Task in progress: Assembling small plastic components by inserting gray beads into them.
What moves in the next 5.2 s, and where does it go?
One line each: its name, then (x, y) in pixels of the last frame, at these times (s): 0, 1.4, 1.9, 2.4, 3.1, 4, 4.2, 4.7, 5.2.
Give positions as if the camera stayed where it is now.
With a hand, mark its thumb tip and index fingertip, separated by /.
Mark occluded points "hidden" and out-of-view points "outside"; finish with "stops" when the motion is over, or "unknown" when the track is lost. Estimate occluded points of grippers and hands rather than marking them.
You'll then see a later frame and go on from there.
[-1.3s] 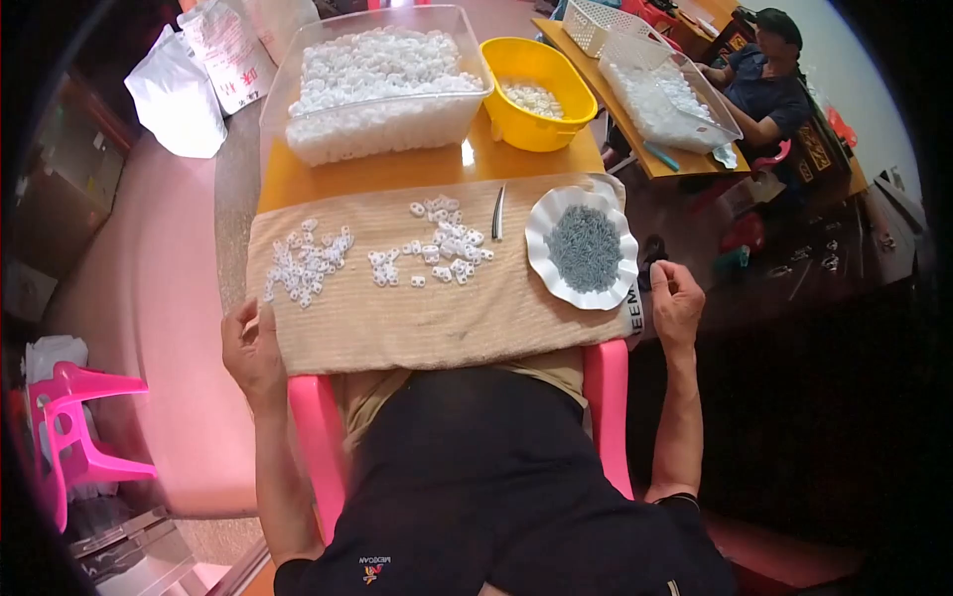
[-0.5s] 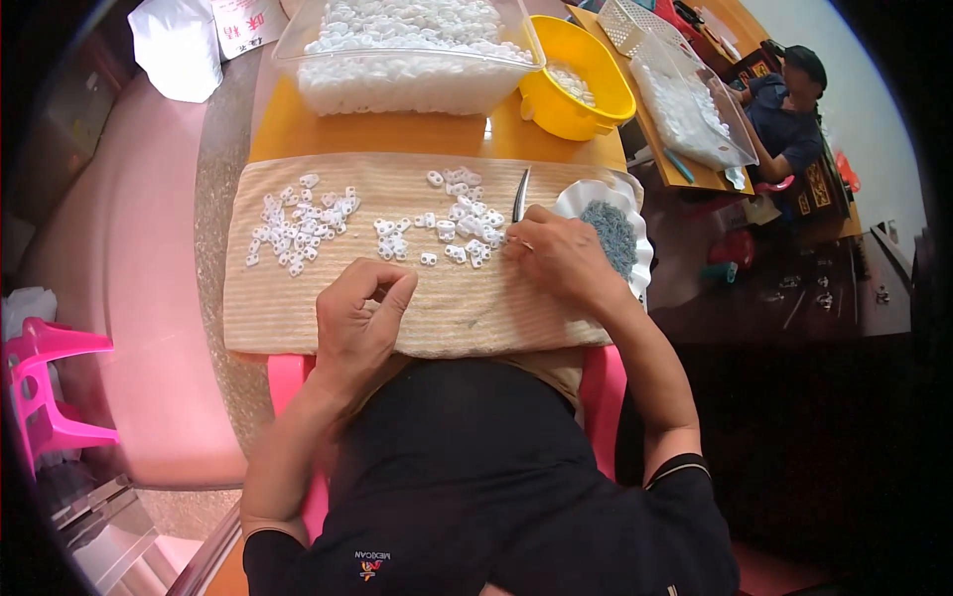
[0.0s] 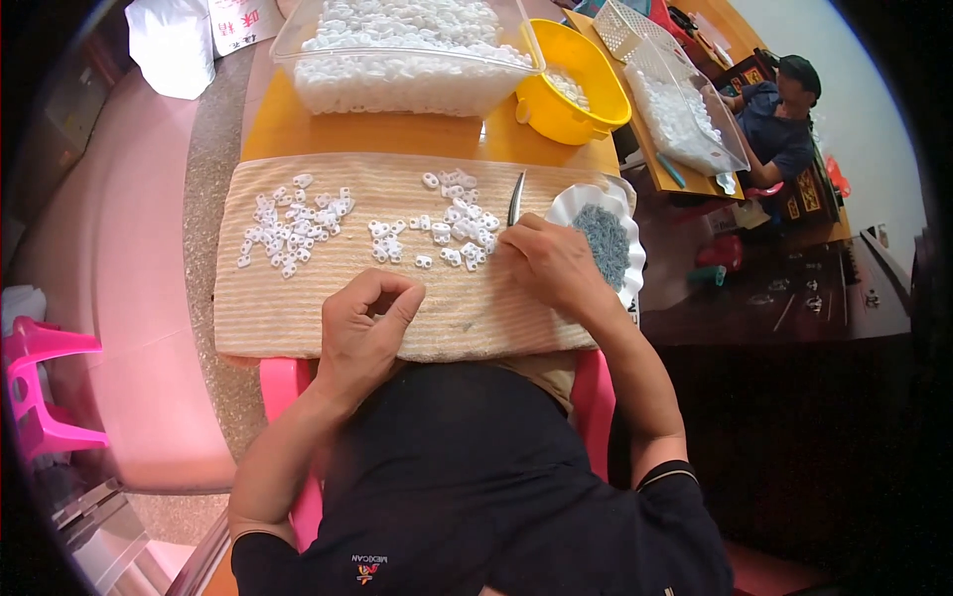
small white plastic base piece: hidden (454, 307) (456, 313) (465, 317) (465, 317) (492, 325) (489, 327) (483, 317) (479, 315)
left hand: (416, 293)/(413, 296) (445, 310)/(451, 310) (444, 304)/(446, 307) (455, 313)/(455, 305) (457, 315)/(457, 307) (489, 326)/(486, 320) (487, 327)/(485, 323) (477, 318)/(476, 313) (471, 314)/(475, 305)
right hand: (510, 250)/(515, 250) (461, 321)/(463, 312) (476, 321)/(482, 311) (590, 283)/(595, 273) (591, 274)/(592, 273) (509, 332)/(512, 328) (503, 337)/(505, 331) (491, 328)/(492, 320) (499, 313)/(494, 314)

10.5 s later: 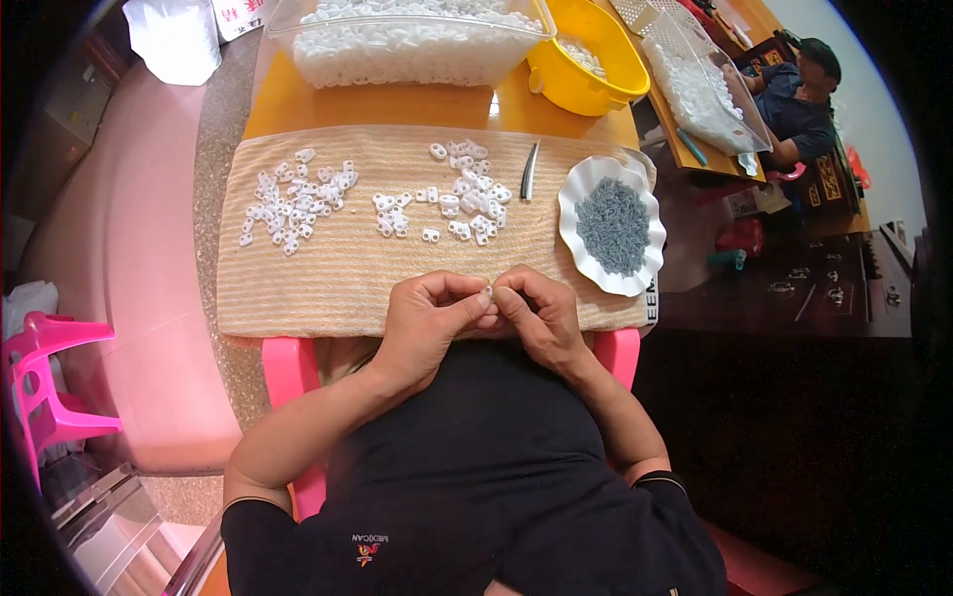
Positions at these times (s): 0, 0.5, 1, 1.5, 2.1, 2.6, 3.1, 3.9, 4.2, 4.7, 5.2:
white plastic cover with two holes: hidden hidden hidden hidden hidden hidden hidden hidden hidden (516, 203) (509, 243)
right hand: (500, 291)/(497, 295) (499, 292)/(499, 302) (506, 292)/(497, 289) (503, 295)/(495, 283) (496, 291)/(494, 294) (518, 248)/(516, 237) (520, 202)/(513, 192) (513, 203)/(517, 198) (515, 200)/(512, 190) (515, 211)/(509, 193) (509, 258)/(503, 230)

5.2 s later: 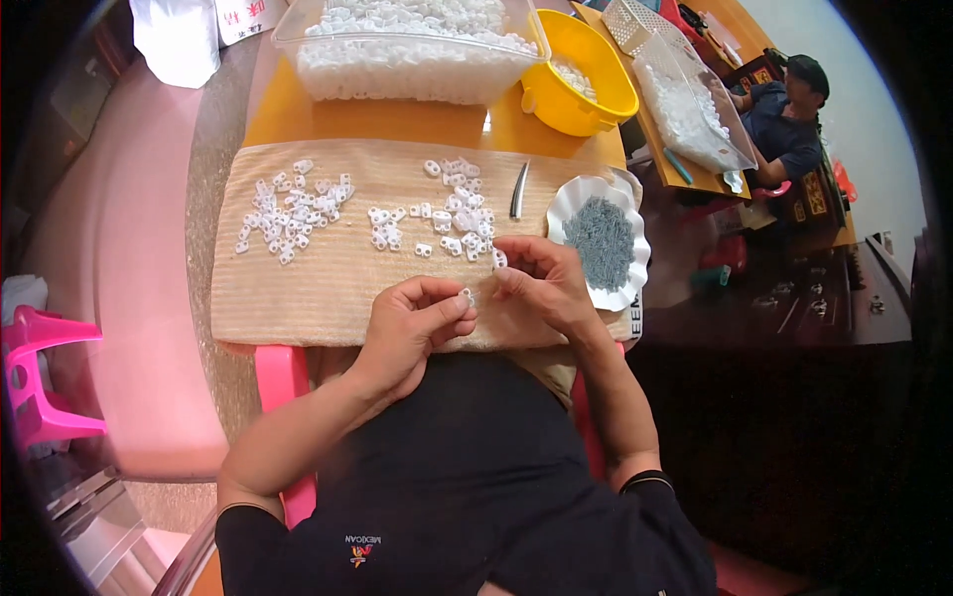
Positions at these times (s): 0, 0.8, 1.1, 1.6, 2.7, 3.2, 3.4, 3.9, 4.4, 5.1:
small white plastic base piece: (468, 297) (470, 298) (472, 299) (474, 301) (480, 303) (482, 309) (481, 311) (479, 314) (528, 263) hidden
white plastic cover with two holes: (499, 259) (490, 292) (489, 294) (484, 298) (486, 301) (486, 307) (485, 311) (481, 312) (528, 263) hidden
left hand: (460, 299)/(460, 289) (462, 301)/(464, 293) (463, 302)/(466, 294) (467, 304)/(468, 296) (472, 304)/(472, 298) (473, 308)/(469, 305) (473, 311)/(467, 310) (476, 312)/(469, 312) (473, 310)/(474, 308) (469, 309)/(469, 309)
right hand: (499, 273)/(493, 246) (491, 306)/(486, 275) (492, 308)/(485, 277) (488, 314)/(480, 285) (492, 316)/(481, 290) (490, 324)/(480, 296) (488, 324)/(479, 297) (481, 329)/(473, 303) (522, 276)/(521, 262) (607, 124)/(611, 116)

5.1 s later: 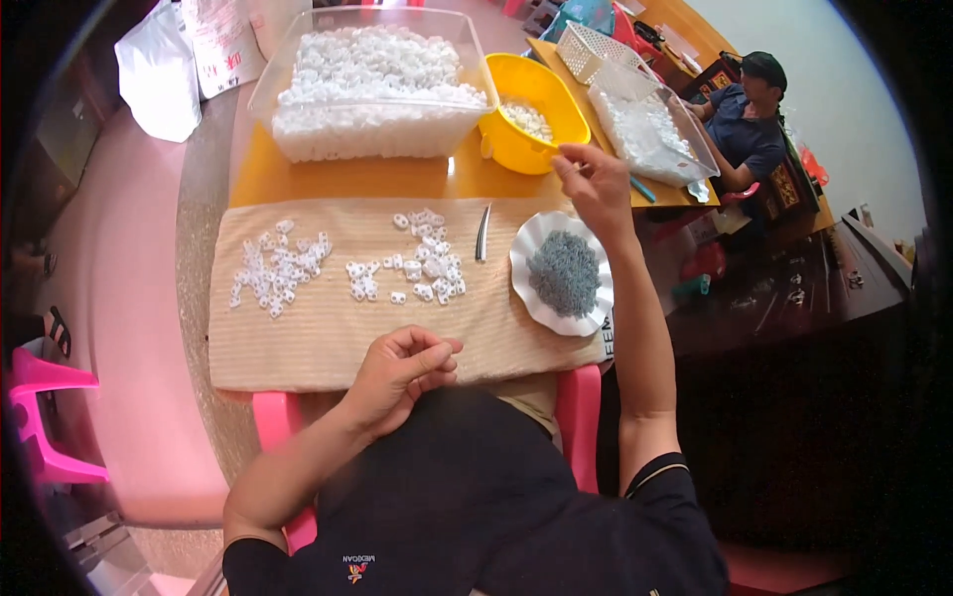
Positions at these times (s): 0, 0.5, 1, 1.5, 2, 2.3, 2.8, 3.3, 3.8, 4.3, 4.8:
left hand: (443, 348)/(443, 348) (442, 346)/(442, 346) (458, 344)/(457, 346) (452, 339)/(454, 342) (438, 329)/(450, 331) (441, 343)/(450, 344) (439, 355)/(439, 352) (444, 357)/(444, 342) stops
right hand: (560, 161)/(564, 152) (473, 294)/(470, 279) (470, 292)/(473, 288) (478, 288)/(471, 281) (460, 340)/(459, 330) (462, 349)/(463, 342) (456, 357)/(451, 352) (464, 355)/(460, 346) (551, 292)/(551, 277) (549, 287)/(547, 280) (556, 287)/(556, 275)

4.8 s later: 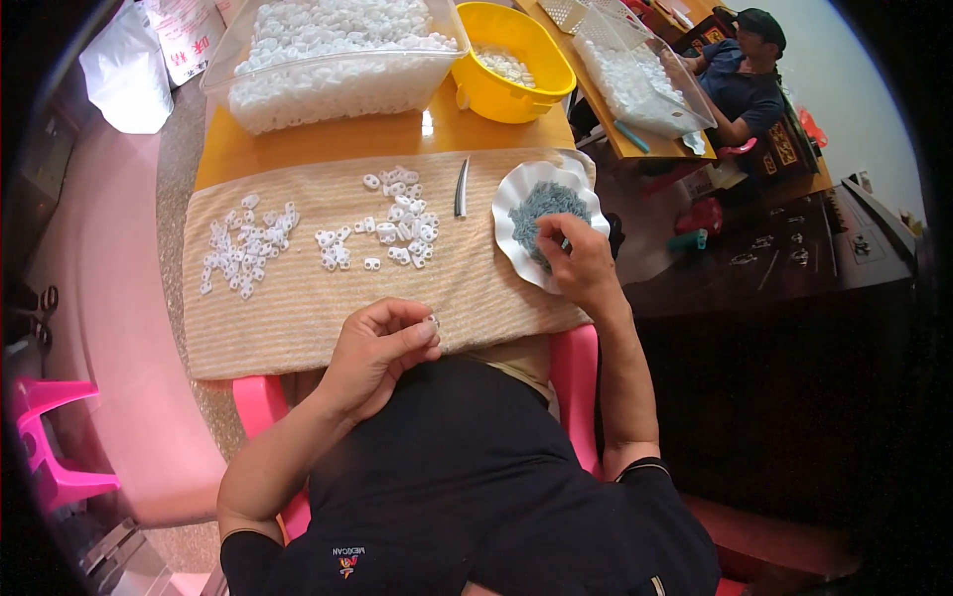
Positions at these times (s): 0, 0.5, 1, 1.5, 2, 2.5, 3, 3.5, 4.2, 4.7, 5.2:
right hand: (544, 241)/(543, 228) (468, 309)/(474, 295) (450, 323)/(446, 314) (451, 315)/(447, 312) (447, 314)/(445, 313) (446, 316)/(446, 316) (443, 316)/(443, 318) (445, 311)/(439, 317) (447, 315)/(440, 317) (442, 317)/(442, 319) (450, 312)/(445, 314)

